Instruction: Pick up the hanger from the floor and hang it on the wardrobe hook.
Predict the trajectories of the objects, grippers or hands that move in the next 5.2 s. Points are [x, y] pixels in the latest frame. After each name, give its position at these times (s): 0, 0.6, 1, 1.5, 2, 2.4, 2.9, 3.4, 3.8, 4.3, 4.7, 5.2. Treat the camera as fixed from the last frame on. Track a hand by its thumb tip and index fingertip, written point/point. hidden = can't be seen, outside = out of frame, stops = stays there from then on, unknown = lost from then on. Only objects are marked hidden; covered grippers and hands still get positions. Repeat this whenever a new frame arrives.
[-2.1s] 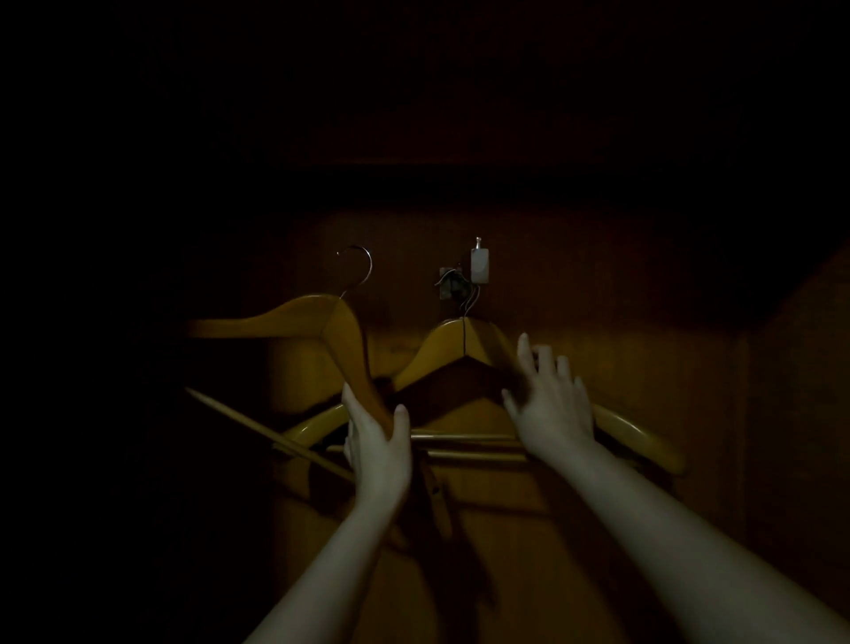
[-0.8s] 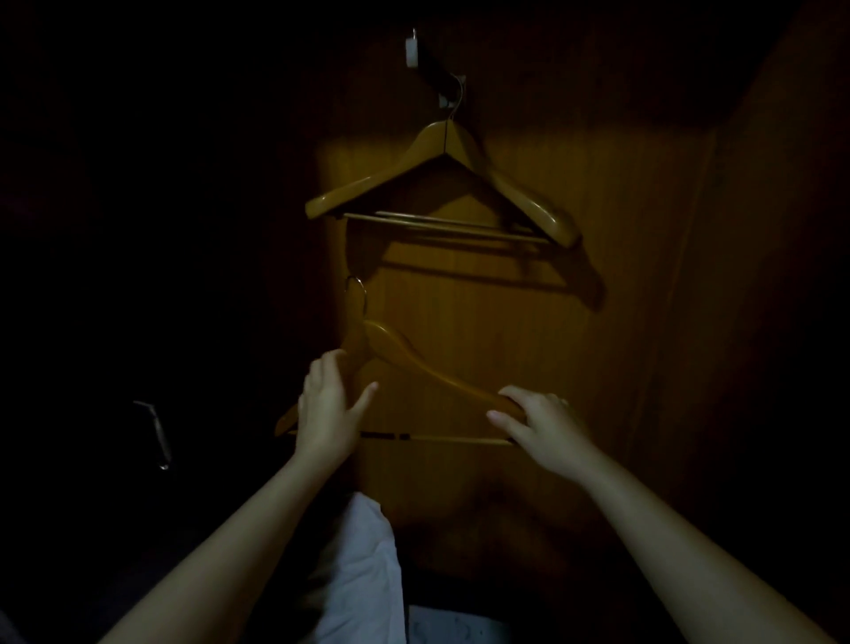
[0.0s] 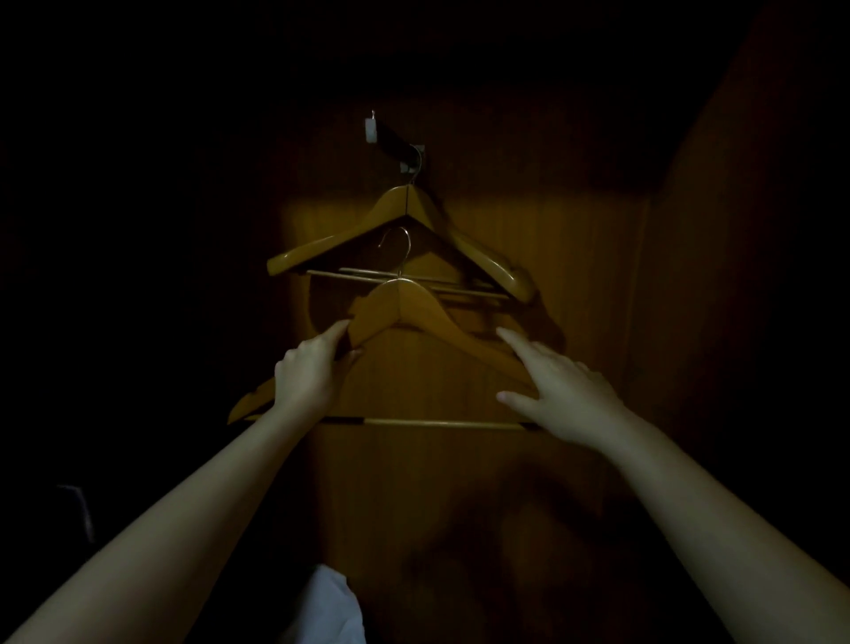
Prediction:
slim notched wooden hanger: [400, 300] [435, 199] [420, 188] [415, 204] [422, 204] [414, 200] [406, 203] [406, 203] hidden hidden hidden hidden
left hand: [360, 343]/[350, 311] [384, 225]/[381, 203] [370, 210]/[364, 182] [364, 224]/[361, 215] [364, 232]/[357, 220] [360, 262]/[341, 226] unknown
right hand: [494, 391]/[493, 319] [458, 226]/[457, 169] [438, 213]/[431, 163] [424, 229]/[425, 196] [437, 244]/[440, 207] [421, 264]/[429, 221] unknown

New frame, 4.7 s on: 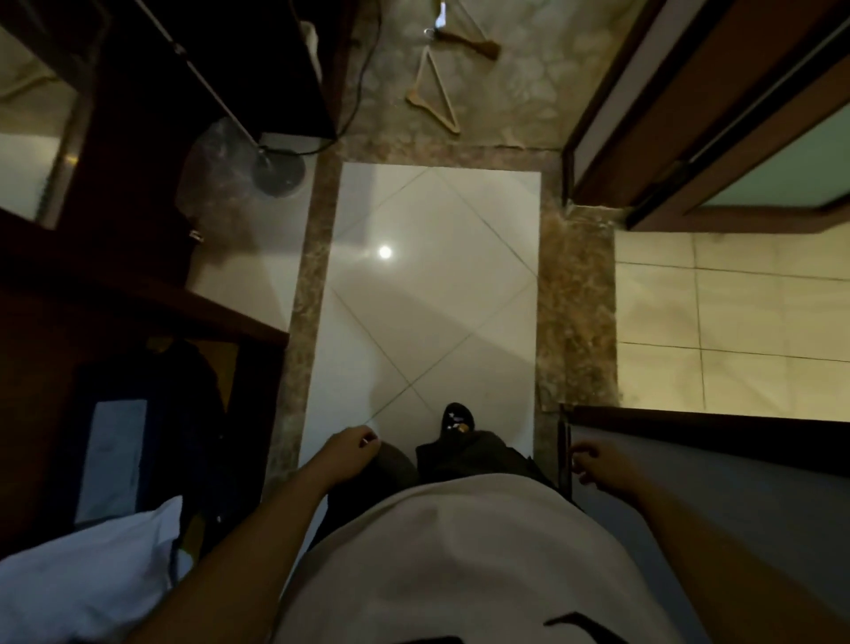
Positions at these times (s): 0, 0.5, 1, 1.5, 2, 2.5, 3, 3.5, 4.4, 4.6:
left hand: [377, 440]/[375, 446] [353, 328]/[355, 338] [300, 179]/[301, 194] [435, 35]/[431, 54] outside outside outside outside [435, 86]/[421, 99] [432, 98]/[425, 109]
right hand: [581, 459]/[576, 463] [494, 280]/[489, 287] [466, 114]/[460, 124] [568, 70]/[564, 93] outside outside outside outside [459, 54]/[455, 49] [459, 53]/[456, 39]

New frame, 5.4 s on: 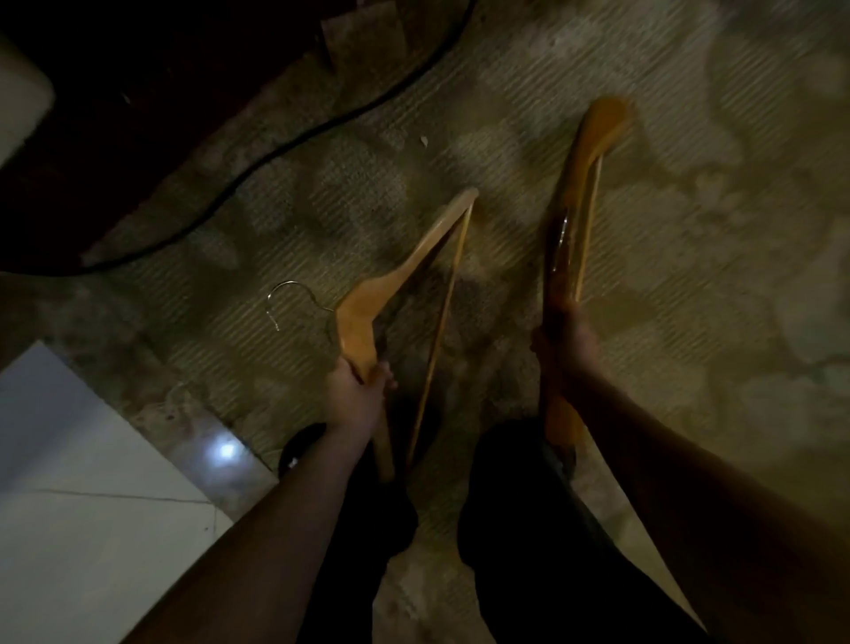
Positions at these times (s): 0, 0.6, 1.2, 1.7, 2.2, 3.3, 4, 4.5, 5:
thick glossy brown wooden hanger: [563, 246] [562, 342] hidden hidden hidden hidden hidden hidden hidden
pale thin wooden hanger: [357, 315] [129, 343] hidden hidden hidden hidden hidden hidden hidden
left hand: [381, 365]/[371, 362] [82, 538]/[87, 566] unknown
right hand: [541, 327]/[548, 310] [698, 595]/[656, 571] unknown

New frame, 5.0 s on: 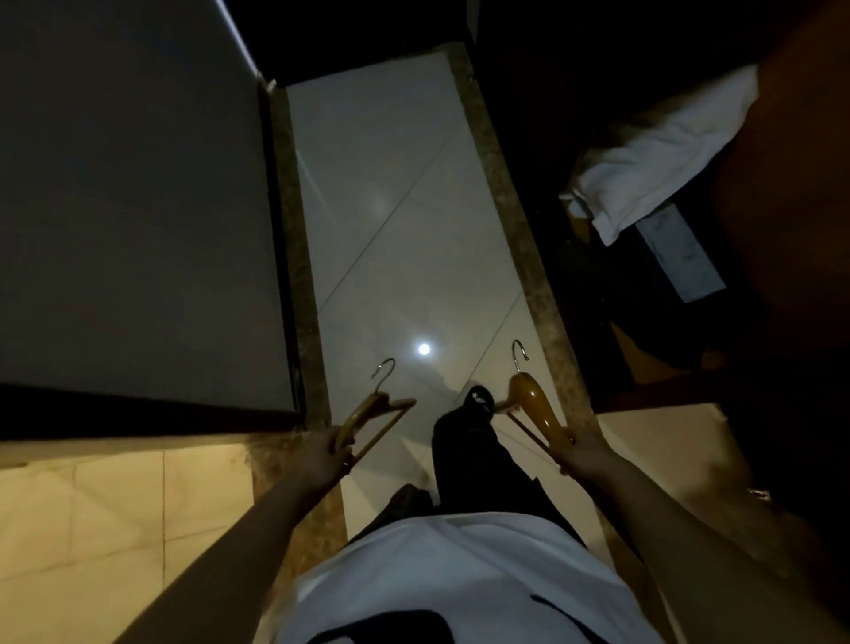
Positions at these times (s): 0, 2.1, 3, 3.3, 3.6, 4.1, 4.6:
thick glossy brown wooden hanger: [525, 389] outside outside outside outside outside hidden
pale thin wooden hanger: [375, 402] outside outside outside outside outside hidden
left hand: [347, 448]/[357, 445] [745, 7]/[741, 16] outside outside outside outside unknown
right hand: [556, 447]/[550, 443] [777, 138]/[782, 123] outside outside outside outside unknown

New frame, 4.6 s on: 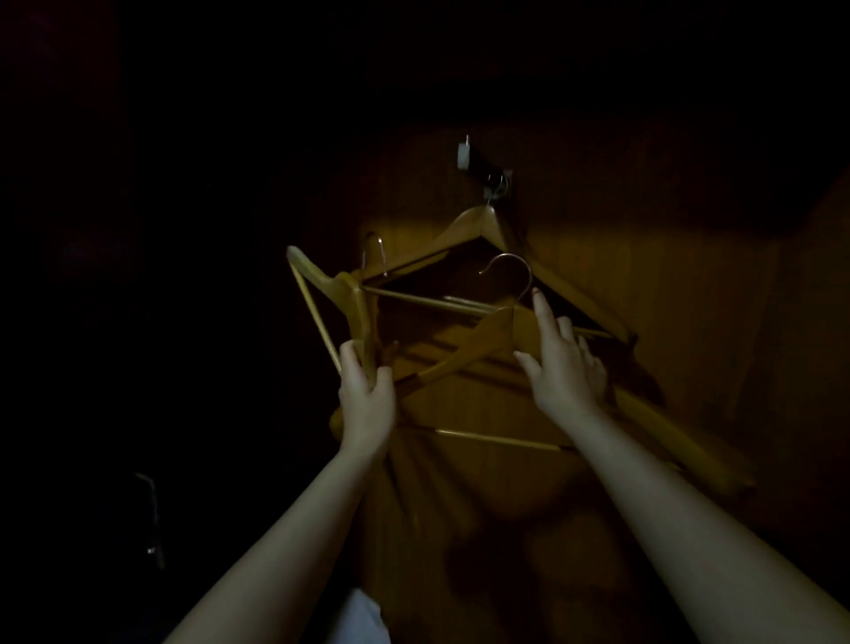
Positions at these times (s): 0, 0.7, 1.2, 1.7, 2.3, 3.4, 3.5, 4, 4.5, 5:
thick glossy brown wooden hanger: [513, 328] [507, 210] [491, 232] [495, 232] [488, 220] stops
pale thin wooden hanger: [353, 293] [384, 179] [389, 207] [357, 224] [284, 439] [493, 397] [495, 337] [480, 199] [462, 221] [445, 226]
left hand: [384, 359]/[382, 343] [426, 217]/[403, 205] [417, 247]/[395, 238] [407, 266]/[383, 248] [318, 501]/[323, 470] [418, 444]/[435, 388] [421, 377]/[444, 328] [429, 229]/[441, 215] [420, 256]/[428, 245] [419, 284]/[413, 242]
right hand: [517, 348]/[542, 286] [512, 227]/[525, 157] [479, 233]/[500, 218] [480, 275]/[491, 243] [413, 510]/[427, 471] [538, 450]/[545, 381] [541, 394]/[548, 330] [519, 233]/[527, 188] [502, 263]/[508, 239] [487, 294]/[499, 253]

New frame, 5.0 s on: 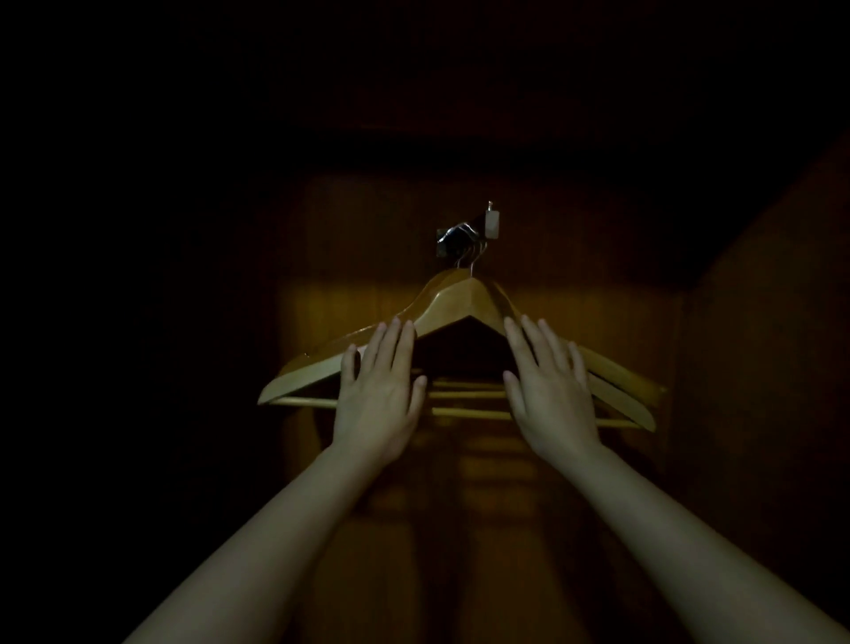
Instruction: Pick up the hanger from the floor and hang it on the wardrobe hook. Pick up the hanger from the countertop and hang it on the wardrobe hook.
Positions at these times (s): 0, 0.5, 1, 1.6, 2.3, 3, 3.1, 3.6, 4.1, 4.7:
pale thin wooden hanger: [470, 297] [473, 316] hidden hidden hidden hidden hidden hidden hidden hidden
left hand: [425, 366]/[406, 313] outside/[543, 569] outside unknown
right hand: [505, 370]/[509, 321] outside/[571, 590] outside unknown

